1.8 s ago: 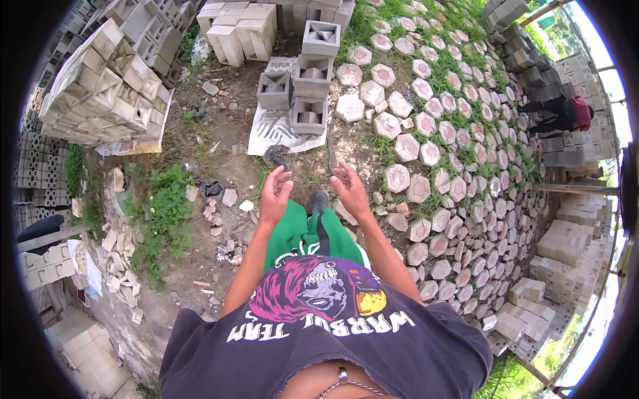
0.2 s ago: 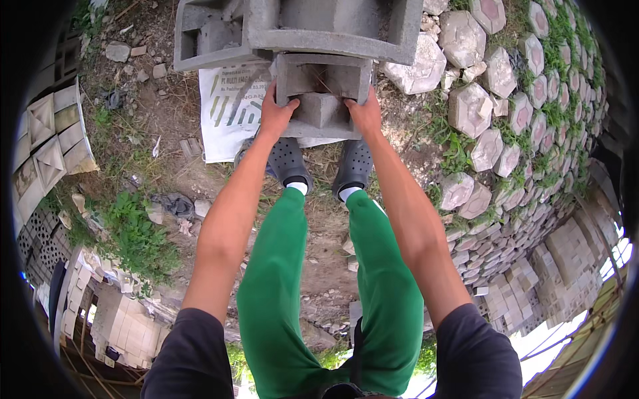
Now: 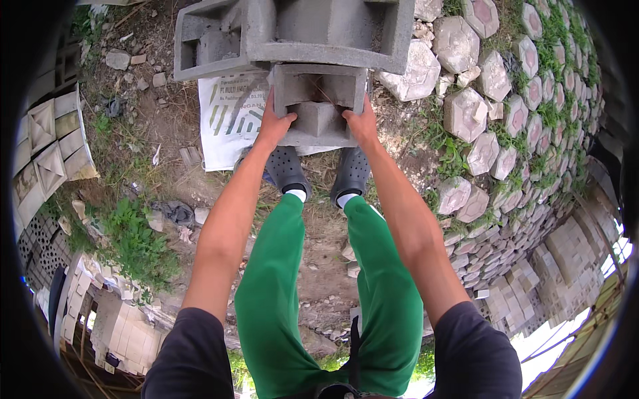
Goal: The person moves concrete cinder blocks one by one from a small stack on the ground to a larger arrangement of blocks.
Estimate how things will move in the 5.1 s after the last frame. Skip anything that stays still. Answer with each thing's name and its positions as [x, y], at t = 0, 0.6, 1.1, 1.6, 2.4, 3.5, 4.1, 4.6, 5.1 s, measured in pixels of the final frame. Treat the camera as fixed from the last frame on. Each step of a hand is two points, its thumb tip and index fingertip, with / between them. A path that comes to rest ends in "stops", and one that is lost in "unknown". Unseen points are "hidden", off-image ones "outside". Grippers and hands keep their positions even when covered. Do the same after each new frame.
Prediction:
gray concrete block with curved insert and twigs inside: [318, 104] [331, 174] [368, 362] [365, 397] [255, 395] [307, 388] [343, 379] [360, 372] [373, 369]
left hand: [293, 114]/[280, 92] [287, 198]/[269, 146] [301, 389]/[249, 347] outside/[255, 383] outside/[263, 391] [320, 396]/[331, 386] [353, 380]/[361, 374] [367, 372]/[374, 366] [380, 369]/[387, 363]
right hand: [345, 113]/[360, 87] [367, 195]/[381, 148] [418, 373]/[455, 317] outside/[460, 370] outside/[223, 386] [291, 388]/[290, 380] [329, 382]/[328, 377] [349, 375]/[349, 370] [364, 372]/[363, 367]

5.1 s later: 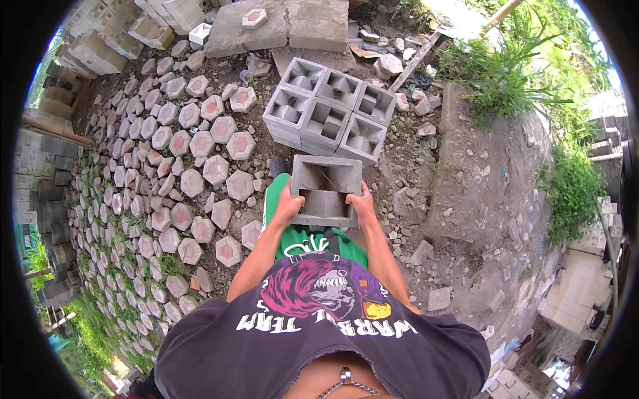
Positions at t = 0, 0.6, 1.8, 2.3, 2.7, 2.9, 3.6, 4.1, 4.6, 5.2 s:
gray concrete block with curved insert and twigs inside: [326, 190] [296, 117] [307, 69] stops
left hand: [302, 202]/[294, 177] [272, 126]/[273, 110] [292, 72]/[293, 67] [292, 73]/[293, 71] [293, 73]/[293, 71] [292, 72]/[293, 71] [288, 81]/[284, 78] [281, 92]/[284, 92] [327, 104]/[333, 102] [378, 257]/[385, 251]
right hand: [348, 200]/[357, 179] [313, 136]/[325, 129] [320, 82]/[331, 78] [320, 83]/[331, 81] [320, 85]/[331, 82] [321, 84]/[331, 81] [317, 90]/[326, 92] [309, 88]/[316, 92] [349, 131]/[359, 135] [363, 289]/[367, 292]

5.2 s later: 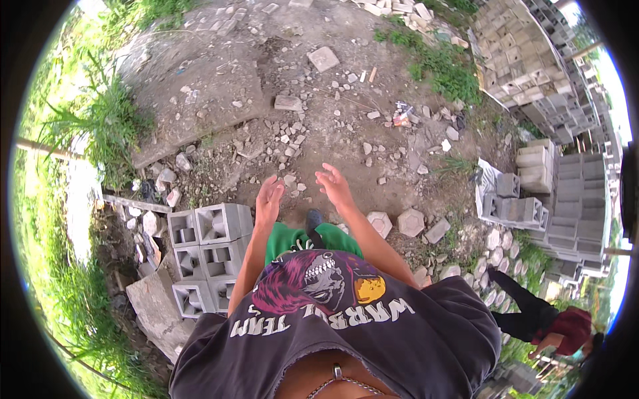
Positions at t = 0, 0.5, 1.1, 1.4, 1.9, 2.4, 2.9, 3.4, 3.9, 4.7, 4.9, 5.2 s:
gray concrete block with curved insert: [513, 209] [513, 209] [513, 209] [513, 209] [513, 209] [513, 209] [513, 209] [513, 209] [513, 209] [527, 212] stops
left hand: [280, 187]/[275, 178] [367, 154]/[365, 147] [454, 136]/[454, 136] [481, 159]/[480, 158] [519, 178]/[517, 176] [536, 191]/[533, 191] [555, 194]/[552, 194] [555, 204]/[552, 201] [536, 204]/[534, 199] stops
right hand: [320, 177]/[324, 166] [398, 171]/[402, 168] [459, 170]/[460, 176] [478, 185]/[475, 191] [516, 203]/[513, 207] [532, 209]/[528, 214] [551, 213]/[547, 217] [551, 224]/[547, 227] [534, 226]/[529, 229] [527, 220]/[527, 226] stops

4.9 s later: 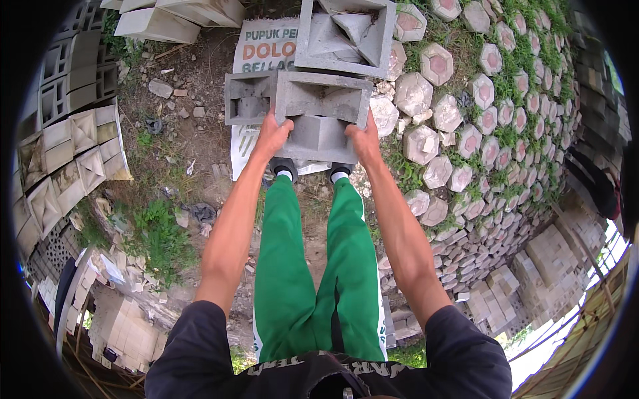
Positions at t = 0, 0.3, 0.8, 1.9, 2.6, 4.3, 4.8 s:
gray concrete block with curved insert: [321, 116] [327, 174] [366, 272] [250, 361] [262, 366] [331, 363] [337, 363]
left hand: [289, 124]/[285, 100] [294, 184]/[287, 152] [328, 283]/[313, 252] [267, 363]/[255, 355] [280, 366]/[284, 361] [340, 361]/[346, 356] [345, 361]/[351, 356]
right hand: [349, 132]/[364, 101] [356, 190]/[368, 151] [399, 269]/[411, 219] [247, 354]/[226, 342] [247, 360]/[241, 353] [318, 362]/[319, 358] [327, 362]/[327, 358]

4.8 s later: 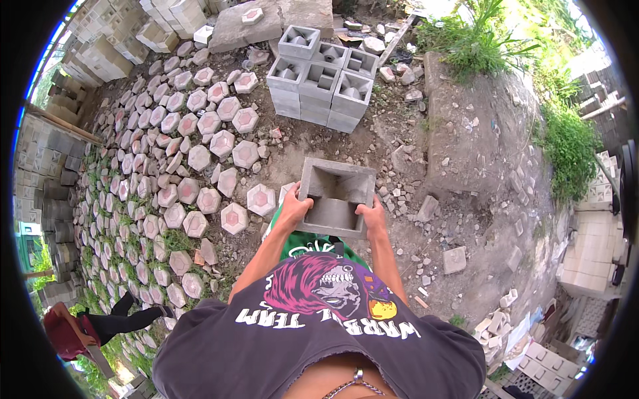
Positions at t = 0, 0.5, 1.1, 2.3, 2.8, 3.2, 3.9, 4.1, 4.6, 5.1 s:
gray concrete block with curved insert: [335, 198] [331, 135] [329, 78] [336, 49] [334, 47] [334, 47] [332, 46] [332, 47] [332, 46] [332, 52]
left hand: [311, 203]/[305, 183] [308, 139]/[300, 126] [307, 83]/[309, 76] [321, 50]/[317, 47] [319, 48]/[315, 45] [319, 47]/[315, 40] [318, 48]/[315, 33] [318, 49]/[319, 36] [321, 48]/[318, 33] [323, 37]/[322, 29]
right hand: [358, 211]/[366, 192] [351, 149]/[357, 139] [346, 90]/[352, 86] [347, 58]/[351, 56] [345, 56]/[350, 55] [345, 56]/[349, 54] [343, 57]/[350, 55] [343, 57]/[350, 55] [345, 57]/[355, 53] [341, 60]/[349, 62]

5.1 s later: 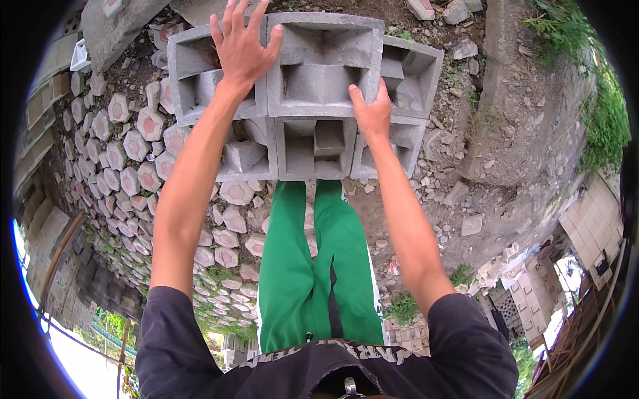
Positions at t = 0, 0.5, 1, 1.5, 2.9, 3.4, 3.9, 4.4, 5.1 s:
left hand: [285, 30]/[270, 2] [298, 27]/[276, 13] [290, 44]/[271, 12] [259, 236]/[263, 240] [421, 331]/[415, 327] [403, 339]/[407, 333] [408, 351]/[402, 346] [382, 353]/[376, 347] [341, 362]/[340, 358]
right hand: [355, 87]/[372, 75] [359, 90]/[373, 75] [354, 91]/[372, 82] [335, 213]/[342, 196] [412, 333]/[414, 326] [385, 342]/[387, 337] [383, 352]/[383, 348] [355, 353]/[355, 349] [326, 359]/[324, 356]

